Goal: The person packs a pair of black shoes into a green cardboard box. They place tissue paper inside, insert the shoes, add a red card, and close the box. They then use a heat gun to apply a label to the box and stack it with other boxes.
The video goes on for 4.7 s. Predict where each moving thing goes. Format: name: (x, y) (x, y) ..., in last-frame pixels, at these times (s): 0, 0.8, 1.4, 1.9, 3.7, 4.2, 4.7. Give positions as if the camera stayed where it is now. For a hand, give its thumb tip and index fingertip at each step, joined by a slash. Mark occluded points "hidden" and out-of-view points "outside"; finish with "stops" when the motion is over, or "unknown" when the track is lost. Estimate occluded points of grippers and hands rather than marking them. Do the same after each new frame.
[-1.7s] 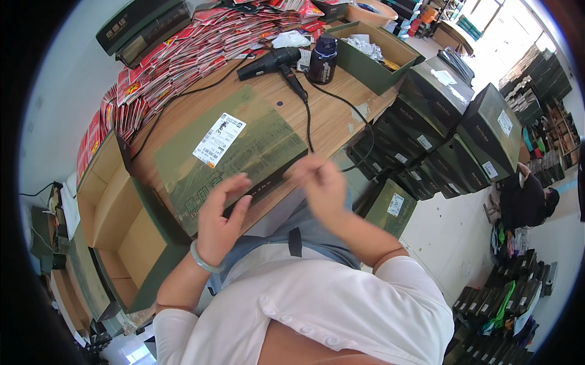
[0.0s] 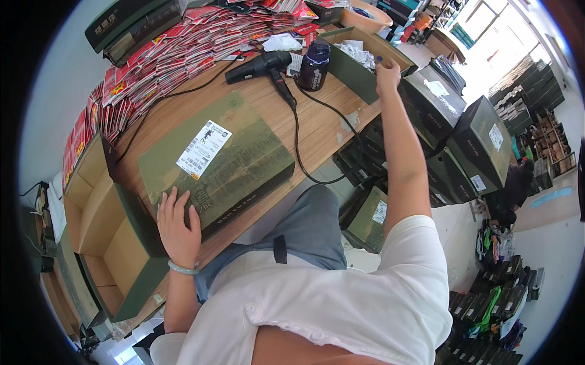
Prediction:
green shoebox with white shipping label: (217, 161) (218, 177) (209, 166) (214, 168) (233, 184) (231, 176) (231, 176)
plain green shoebox: (112, 239) (112, 239) (112, 239) (136, 265) (129, 254) stops
white patterned tissue paper: hidden hidden (204, 167) (204, 167) hidden (193, 49) (114, 130)
left hand: (189, 209)/(185, 195) (152, 249)/(165, 229) (138, 248)/(134, 232) (173, 280)/(175, 286) (213, 263)/(210, 261) (144, 148)/(119, 124) (75, 230)/(79, 221)
right hand: (375, 66)/(383, 63) (311, 136)/(297, 138) (227, 135)/(216, 107) (254, 185)/(239, 175) unknown

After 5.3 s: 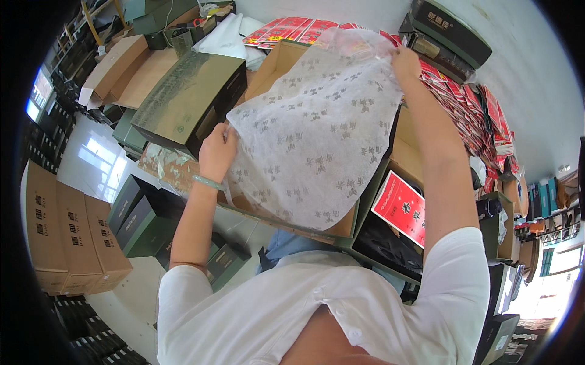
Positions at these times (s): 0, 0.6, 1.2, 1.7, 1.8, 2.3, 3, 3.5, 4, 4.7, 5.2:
white patterned tissue paper: (315, 132) (293, 137) (290, 149) (292, 150) (291, 146) (295, 145) (298, 148) (298, 150) (301, 158) (300, 162) (300, 165)
left hand: (233, 130)/(229, 133) (230, 132)/(225, 139) (232, 132)/(229, 136) (233, 132)/(229, 138) (232, 133)/(228, 138) (248, 144)/(246, 119) (236, 163)/(248, 149) (233, 149)/(243, 132) (245, 173)/(249, 167) (257, 202)/(273, 172) (248, 212)/(275, 171)
right hand: (392, 51)/(393, 52) (318, 84)/(333, 60) (310, 106)/(312, 106) (321, 107)/(324, 109) (324, 95)/(326, 97) (315, 92)/(319, 77) (320, 172)/(337, 156) (334, 163)/(324, 164) (347, 199)/(332, 159) (319, 222)/(302, 186) (311, 229)/(291, 185)

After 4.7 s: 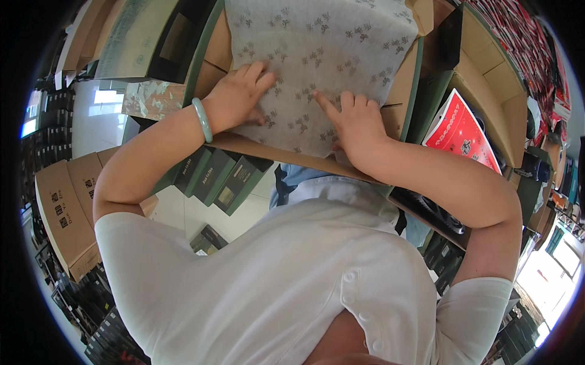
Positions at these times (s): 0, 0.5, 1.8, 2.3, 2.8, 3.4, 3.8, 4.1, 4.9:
plain green shoebox: (306, 87) (306, 87) (306, 87) (319, 65) (313, 71) (346, 87) (348, 88) (354, 90) (347, 83)
white patterned tissue paper: (315, 59) (316, 63) (313, 51) (368, 56) stops
red printed card packet: (463, 141) (463, 141) (463, 141) (463, 141) (463, 141) (463, 141) (473, 156) (514, 150) (340, 101)
left hand: (258, 118)/(276, 76) (250, 131)/(281, 74) (281, 58)/(266, 32) (257, 4)/outside (233, 41)/(205, 20) (264, 31)/(245, 17) (257, 32)/(247, 19) (267, 36)/(251, 12) (251, 29)/(249, 9)
right hand: (344, 140)/(318, 92) (333, 148)/(304, 90) (337, 85)/(355, 50) (325, 101)/(328, 69) outside/(403, 349) (479, 247)/(509, 217) (470, 192)/(484, 168) (524, 196)/(526, 186) (403, 81)/(409, 48)

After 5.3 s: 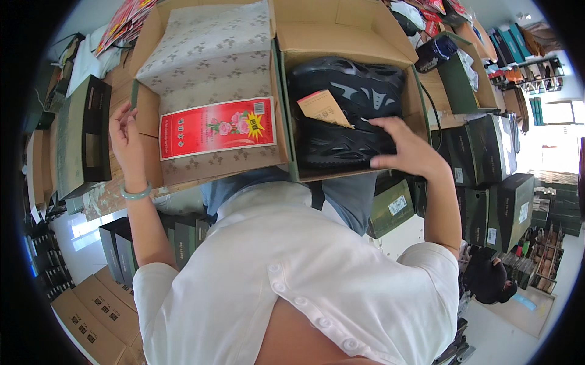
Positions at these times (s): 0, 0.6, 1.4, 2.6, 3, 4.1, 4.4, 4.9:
black sneaker: (346, 146) (350, 144) (362, 139) (468, 97) (204, 79) (196, 157) (209, 162) (223, 158)
left hand: (131, 116)/(129, 103) (308, 187)/(308, 173) (305, 187)/(293, 177) (306, 177)/(302, 165) (234, 177)/(236, 170) (140, 164)/(156, 162) (140, 166)/(154, 162) (229, 115)/(223, 110)
right hand: (375, 155)/(374, 121) (374, 166)/(385, 120) (393, 163)/(421, 135) (481, 129)/(445, 95) (298, 86)/(356, 48) (213, 202)/(193, 159) (257, 149)/(244, 96) (401, 119)/(416, 69)

